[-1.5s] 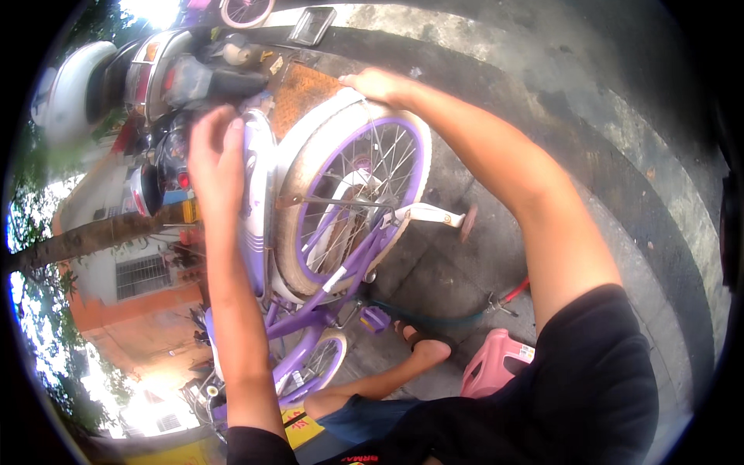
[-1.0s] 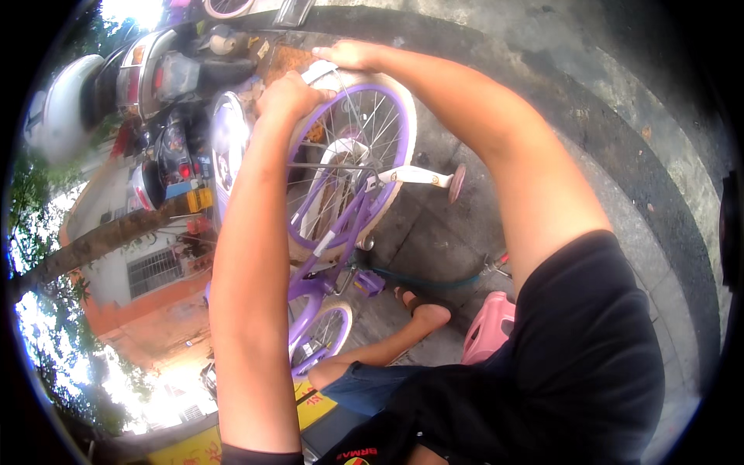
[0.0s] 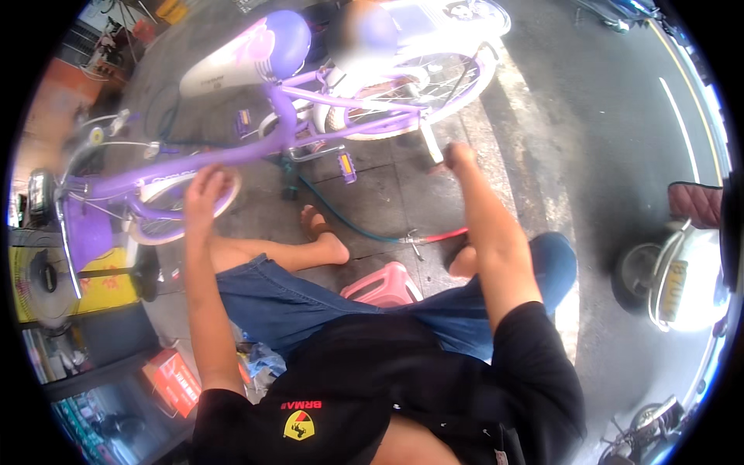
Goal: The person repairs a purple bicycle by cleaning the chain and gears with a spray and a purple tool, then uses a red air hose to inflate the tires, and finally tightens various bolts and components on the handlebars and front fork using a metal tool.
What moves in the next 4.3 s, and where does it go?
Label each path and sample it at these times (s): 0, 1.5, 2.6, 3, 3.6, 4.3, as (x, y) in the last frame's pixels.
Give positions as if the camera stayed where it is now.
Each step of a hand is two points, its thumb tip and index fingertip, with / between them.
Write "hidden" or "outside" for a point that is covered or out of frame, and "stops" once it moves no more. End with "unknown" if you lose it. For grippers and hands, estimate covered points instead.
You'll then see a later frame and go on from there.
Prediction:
teal cordless drill: (288, 174) (288, 174) (282, 190) (267, 228) (261, 228) (261, 228)
left hand: (221, 175)/(223, 166) (164, 171)/(173, 164) (289, 207)/(276, 197) (276, 247)/(263, 239) (321, 152)/(313, 149) (195, 298)/(184, 280)
right hand: (448, 144)/(447, 148) (343, 164)/(359, 160) (352, 185)/(365, 185) (350, 185)/(364, 184) (383, 259)/(393, 260) (323, 230)/(330, 227)

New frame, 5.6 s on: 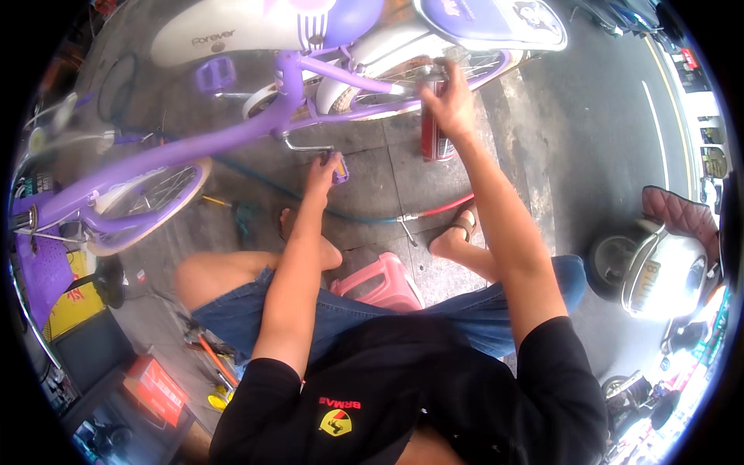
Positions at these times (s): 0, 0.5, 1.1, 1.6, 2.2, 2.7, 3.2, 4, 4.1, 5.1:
purple children's bicycle: (285, 107) (296, 109) (314, 101) (302, 88) (299, 105) (301, 103) (296, 103) (289, 112) (287, 112) (295, 107)
red aerosol spray can: (436, 122) (444, 121) (465, 128) (461, 111) (466, 117) (471, 117) (467, 114) (466, 115) (465, 115) (466, 109)
left hand: (338, 153)/(330, 157) (352, 152)/(343, 153) (354, 142)/(354, 143) (332, 130)/(325, 126) (340, 141)/(348, 137) (274, 173)/(273, 173) (247, 188)/(254, 184) (290, 183)/(282, 181) (283, 186)/(276, 184) (260, 185)/(259, 183)
right hand: (422, 86)/(441, 62) (428, 84)/(448, 63) (441, 93)/(455, 65) (423, 89)/(417, 50) (445, 93)/(447, 61) (442, 81)/(449, 59) (438, 80)/(447, 57) (436, 80)/(445, 58) (434, 80)/(444, 58) (444, 73)/(454, 54)

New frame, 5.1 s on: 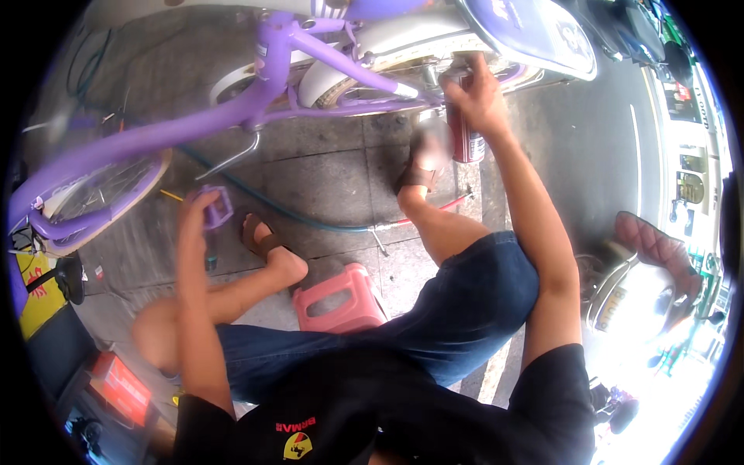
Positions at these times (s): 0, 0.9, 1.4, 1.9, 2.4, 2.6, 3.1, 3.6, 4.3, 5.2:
purple children's bicycle: (263, 98) (248, 102) (259, 96) (267, 96) (264, 94) (270, 93) (244, 100) (271, 90) (268, 97) (272, 88)
red aerosol spray can: (464, 123) (460, 123) (462, 118) (468, 121) (475, 125) (475, 124) (466, 122) (469, 120) (473, 119) (482, 120)
left hand: (218, 190)/(217, 185) (247, 185)/(242, 183) (322, 158)/(314, 158) (323, 154)/(318, 153) (328, 153)/(326, 150) (302, 165)/(298, 165) (211, 191)/(213, 184) (270, 170)/(267, 172) (275, 159)/(286, 158) (314, 148)/(319, 152)
right hand: (446, 79)/(461, 59) (436, 85)/(450, 59) (445, 78)/(461, 57) (448, 82)/(463, 59) (459, 85)/(475, 61) (455, 84)/(472, 61) (452, 82)/(467, 57) (450, 80)/(469, 55) (455, 77)/(470, 55) (469, 76)/(484, 54)

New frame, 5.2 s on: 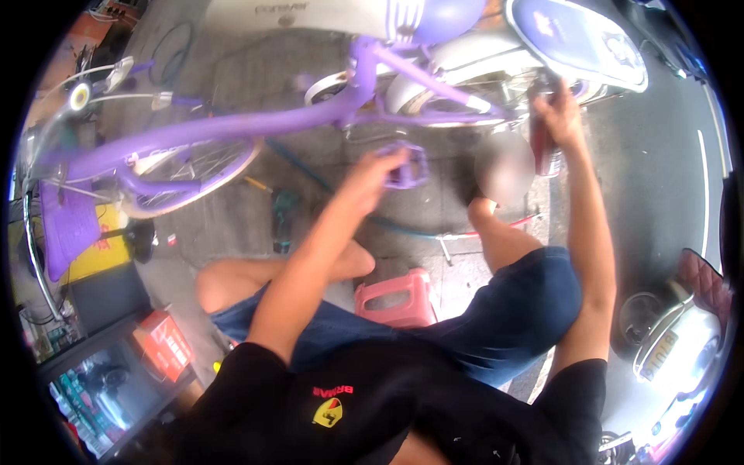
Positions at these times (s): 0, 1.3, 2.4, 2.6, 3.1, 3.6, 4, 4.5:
purple children's bicycle: (355, 98) (351, 100) (349, 103) (353, 103) (369, 99) (380, 84) (369, 89) (371, 89)
red aerosol spray can: (544, 137) (536, 135) (530, 140) (532, 140) (534, 143) (465, 205) (366, 172) (369, 160)
left hand: (391, 154)/(396, 158) (401, 161)/(402, 158) (400, 167)/(400, 169) (402, 167)/(402, 169) (405, 167)/(404, 168) (404, 162)/(406, 167) (412, 156)/(414, 160) (411, 156)/(414, 159)
right hand: (529, 93)/(542, 71) (521, 97)/(534, 74) (512, 100)/(526, 79) (513, 101)/(529, 79) (518, 103)/(532, 80) (440, 189)/(439, 137) (344, 148)/(351, 109) (344, 135)/(354, 99)

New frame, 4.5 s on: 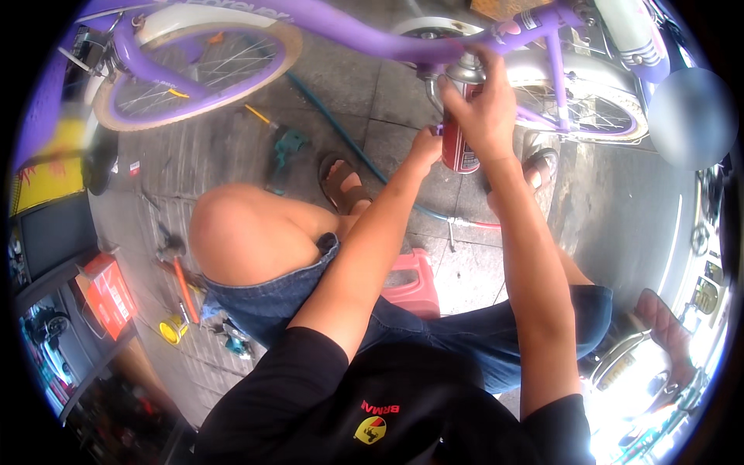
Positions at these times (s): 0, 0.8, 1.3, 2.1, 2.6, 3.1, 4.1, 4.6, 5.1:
red aerosol spray can: (462, 119) (441, 167) (428, 161) (416, 160) (417, 158) (419, 156) (439, 169) (442, 172) (446, 171)
left hand: (455, 130)/(453, 134) (418, 84)/(424, 92) (407, 85)/(411, 91) (403, 87)/(404, 86) (404, 87)/(404, 86) (404, 87)/(406, 90) (430, 92)/(432, 97) stops
right hand: (443, 80)/(471, 50) (426, 159)/(440, 125) (419, 157)/(429, 126) (408, 163)/(418, 132) (407, 160)/(418, 130) (407, 161)/(419, 128) (427, 164)/(442, 133) (431, 162)/(446, 133) (435, 162)/(451, 131)

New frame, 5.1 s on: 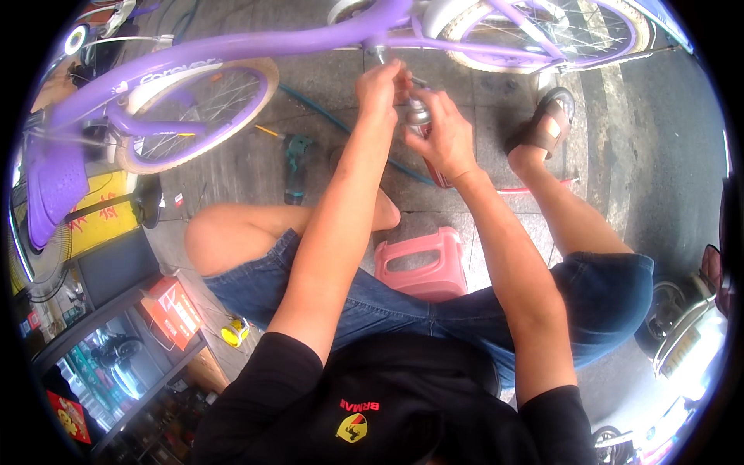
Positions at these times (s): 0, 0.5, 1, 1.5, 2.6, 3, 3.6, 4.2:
purple children's bicycle: (377, 23) (377, 23) (377, 23) (365, 27) (408, 13) (412, 23) (353, 27) (388, 19)
red aerosol spray can: (425, 137) (424, 134) (447, 130) (588, 143) (593, 147) (596, 156) (583, 139) (603, 152)
left hand: (396, 62)/(402, 66) (396, 62)/(401, 66) (396, 84)/(395, 90) (361, 106)/(362, 109) (381, 89)/(386, 86) (362, 92)/(370, 94) (400, 97)/(393, 99) (356, 93)/(364, 93)
right hand: (412, 131)/(416, 95) (410, 129)/(416, 95) (435, 120)/(436, 76) (559, 115)/(550, 70) (569, 119)/(561, 74) (564, 124)/(556, 81) (562, 112)/(554, 67) (581, 128)/(577, 78)

